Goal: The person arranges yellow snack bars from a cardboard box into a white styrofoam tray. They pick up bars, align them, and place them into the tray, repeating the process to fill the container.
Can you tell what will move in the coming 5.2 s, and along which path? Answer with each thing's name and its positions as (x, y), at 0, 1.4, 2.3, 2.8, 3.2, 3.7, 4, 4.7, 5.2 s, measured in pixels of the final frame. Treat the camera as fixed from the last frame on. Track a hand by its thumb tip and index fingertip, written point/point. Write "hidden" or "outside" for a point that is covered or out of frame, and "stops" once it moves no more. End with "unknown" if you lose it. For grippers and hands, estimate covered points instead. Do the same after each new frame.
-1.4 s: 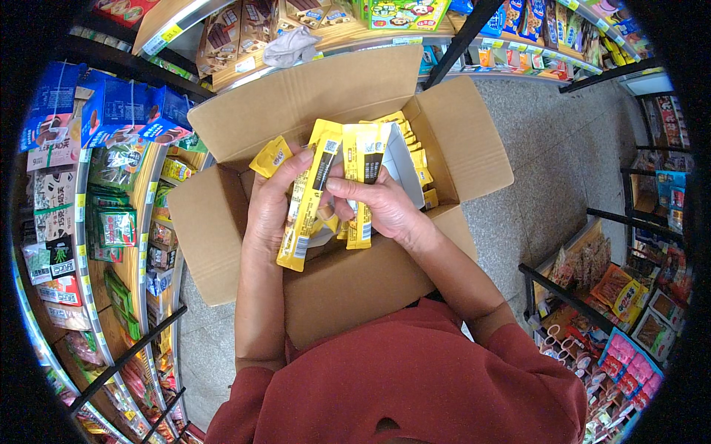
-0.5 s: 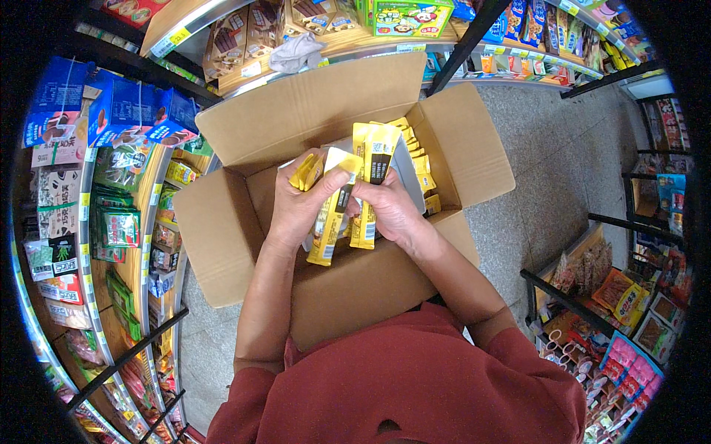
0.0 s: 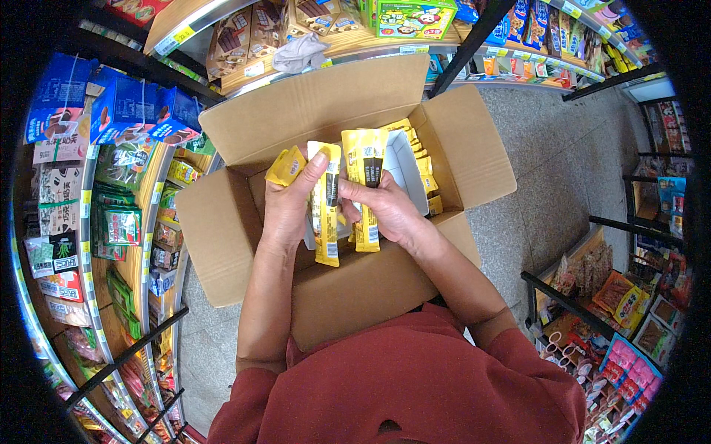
bunch of yellow snack bars: (342, 193) (325, 200) (334, 187) (335, 189) (335, 183) (330, 182) (325, 179) (328, 182) (333, 181)
left hand: (322, 155)/(324, 153) (304, 150)/(307, 154) (313, 150)/(324, 153) (293, 140)/(313, 158) (357, 174)/(338, 160) (358, 177)/(343, 158) (342, 160)/(331, 153) (323, 160)/(339, 148) (336, 167)/(349, 149)
right hand: (339, 184)/(335, 182) (318, 223)/(322, 217) (332, 199)/(337, 186) (333, 193)/(334, 185) (338, 184)/(340, 151) (336, 191)/(336, 146) (328, 205)/(328, 143) (328, 221)/(323, 178) (332, 227)/(327, 184)

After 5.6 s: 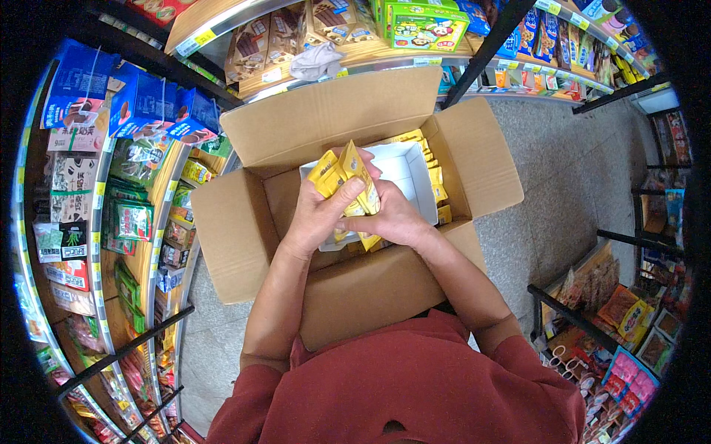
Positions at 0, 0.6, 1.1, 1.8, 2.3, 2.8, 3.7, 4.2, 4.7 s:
white tray: (392, 178) (392, 178) (392, 178) (392, 178) (392, 178) (392, 178) (392, 178) (330, 205) (340, 193)
bunch of yellow snack bars: (350, 191) (348, 194) (358, 200) (356, 194) (356, 192) (338, 201) (359, 178) (353, 172) (347, 191)
left hand: (363, 178)/(366, 157) (366, 188)/(361, 168) (391, 223)/(382, 189) (381, 208)/(376, 187) (377, 198)/(372, 186) (351, 194)/(342, 182) (314, 187)/(284, 163) (289, 188)/(289, 152) (290, 189)/(290, 156)
right hand: (344, 233)/(340, 188) (337, 233)/(343, 162) (343, 213)/(343, 181) (343, 214)/(340, 174) (344, 218)/(342, 173) (340, 245)/(332, 193) (338, 218)/(339, 191) (355, 209)/(353, 176) (362, 216)/(365, 190)

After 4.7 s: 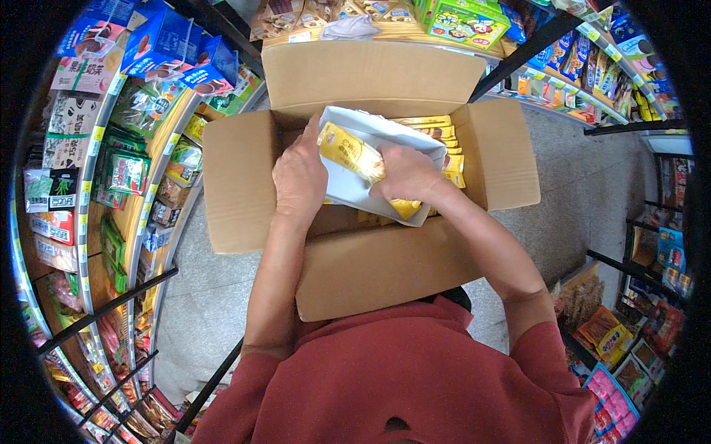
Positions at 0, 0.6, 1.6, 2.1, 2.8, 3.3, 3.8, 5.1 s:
white tray: (375, 161) (375, 160) (375, 164) (374, 169) (349, 185) (319, 181) (343, 190) (341, 192)
bunch of yellow snack bars: (367, 164) (357, 184) (362, 187) (370, 187) (367, 205) (365, 208) stops
left hand: (309, 152)/(314, 118) (308, 156)/(310, 129) (309, 158)/(308, 126) (325, 153)/(315, 114) (421, 140)/(422, 128) (395, 154)/(404, 146) (407, 150)/(418, 146) (409, 149)/(417, 145)
right hand: (378, 192)/(384, 166) (382, 203)/(380, 173) (373, 166)/(376, 147) (417, 162)/(428, 141) (431, 150)/(428, 145) (326, 278)/(321, 253) (303, 319)/(294, 303) (273, 310)/(266, 291)

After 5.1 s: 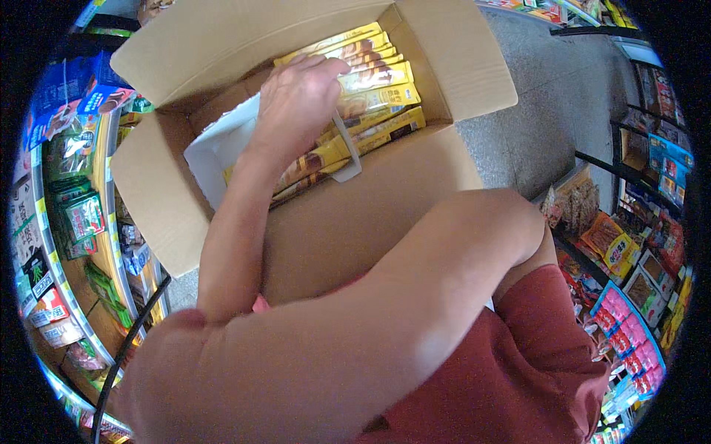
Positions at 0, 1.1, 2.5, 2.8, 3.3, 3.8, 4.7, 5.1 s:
white tray: (261, 158) (255, 156) (236, 144) stops
bunch of yellow snack bars: (298, 169) (296, 170) (264, 163) stops
small bunch of yellow snack bars: hidden (365, 100) (322, 57) (324, 65) (340, 65) (341, 62) (340, 54) (348, 54)
left hand: (333, 78)/(343, 69) (333, 69)/(332, 53) (314, 36)/(343, 53) (333, 53)/(342, 55) (355, 77)/(352, 59) (346, 67)/(349, 58) (355, 76)/(350, 54) (325, 58)/(325, 38)
right hand: (207, 345)/(190, 329) (403, 99)/(394, 80) (325, 16)/(325, 6) (330, 9)/(315, 3) outside outside (386, 1)/(384, 6) (388, 1)/(367, 5)

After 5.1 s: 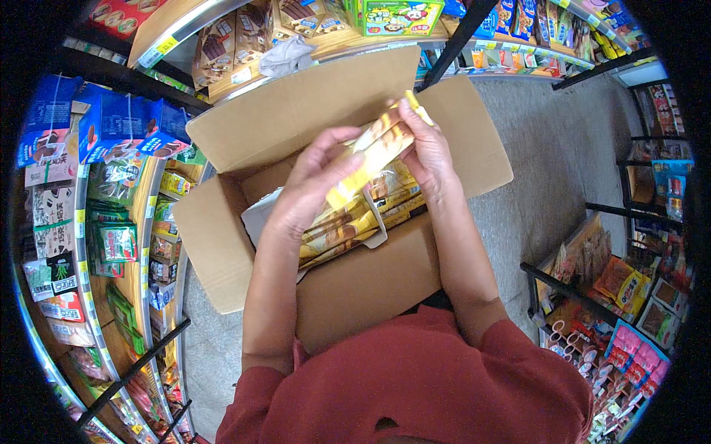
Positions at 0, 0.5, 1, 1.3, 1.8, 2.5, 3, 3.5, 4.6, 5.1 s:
small bunch of yellow snack bars: (375, 150) (310, 134) (309, 153) (304, 152) (307, 157) (312, 152) (310, 159) (308, 163) (310, 163) (304, 168)
left hand: (360, 157)/(358, 136) (270, 124)/(277, 102) (284, 121)/(304, 100) (275, 120)/(297, 100) (294, 123)/(307, 109) (271, 121)/(308, 99) (283, 121)/(316, 109) (278, 124)/(307, 123) (297, 126)/(318, 126) (266, 126)/(288, 141)
right hand: (405, 102)/(390, 103) (367, 126)/(350, 116) (342, 147)/(330, 143) (342, 143)/(332, 141) (328, 159)/(321, 161) (331, 155)/(320, 157) (322, 178)/(314, 164) (316, 201)/(308, 161) (317, 202)/(315, 177) (323, 206)/(316, 181)

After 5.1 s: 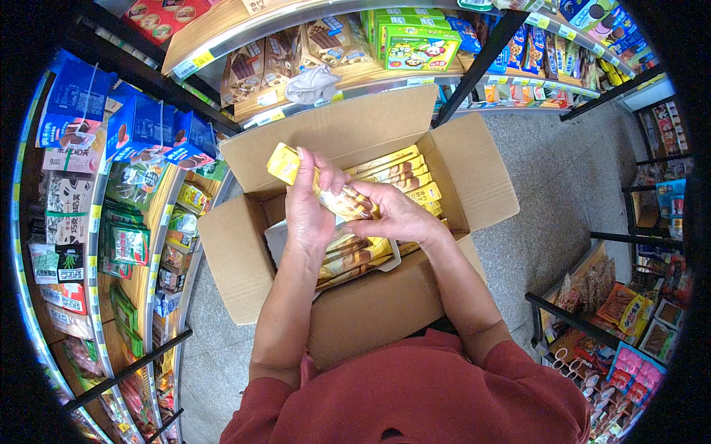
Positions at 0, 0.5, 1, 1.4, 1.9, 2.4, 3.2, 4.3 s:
small bunch of yellow snack bars: (331, 193) (323, 189) (317, 187) (319, 190) (342, 201) (345, 204) (341, 202) (328, 194)
yellow snack bar: hidden hidden hidden hidden hidden (393, 190) (370, 168) (364, 154)
left hand: (300, 151)/(319, 167) (281, 150)/(302, 162) (268, 152)/(293, 161) (268, 148)/(289, 157) (325, 149)/(335, 164) (337, 153)/(344, 167) (350, 159)/(351, 157) (313, 148)/(322, 147)
right hand: (346, 230)/(340, 206) (345, 228)/(337, 202) (343, 227)/(339, 208) (381, 169)/(367, 180) (394, 188)/(393, 170) (398, 177)/(396, 168) (382, 169)/(382, 164) (413, 152)/(406, 144)

